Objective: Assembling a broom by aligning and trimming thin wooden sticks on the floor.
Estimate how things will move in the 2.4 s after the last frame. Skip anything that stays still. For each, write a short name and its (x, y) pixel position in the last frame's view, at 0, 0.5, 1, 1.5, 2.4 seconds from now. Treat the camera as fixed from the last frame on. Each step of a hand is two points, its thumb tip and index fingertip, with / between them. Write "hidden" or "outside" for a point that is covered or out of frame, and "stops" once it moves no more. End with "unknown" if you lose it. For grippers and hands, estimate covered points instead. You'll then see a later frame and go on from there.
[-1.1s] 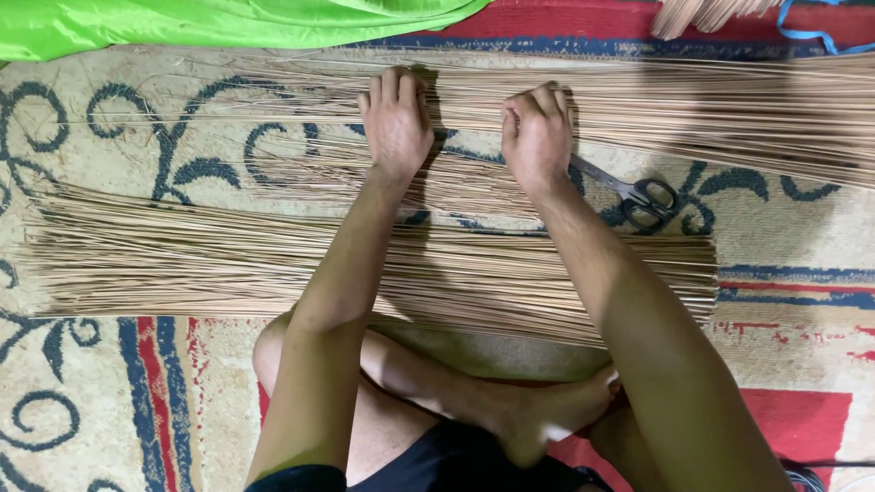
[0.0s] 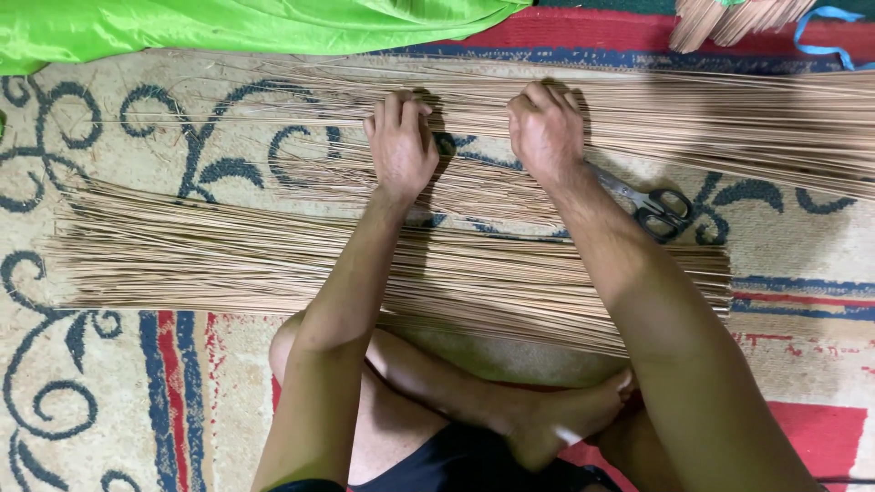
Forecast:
left hand: (422, 140)/(423, 110) (428, 142)/(429, 112) (430, 141)/(431, 111) (439, 144)/(442, 119) (487, 253)/(479, 248)
right hand: (516, 110)/(513, 106) (519, 112)/(518, 111) (515, 109)/(516, 107) (518, 109)/(515, 108) (586, 233)/(583, 227)

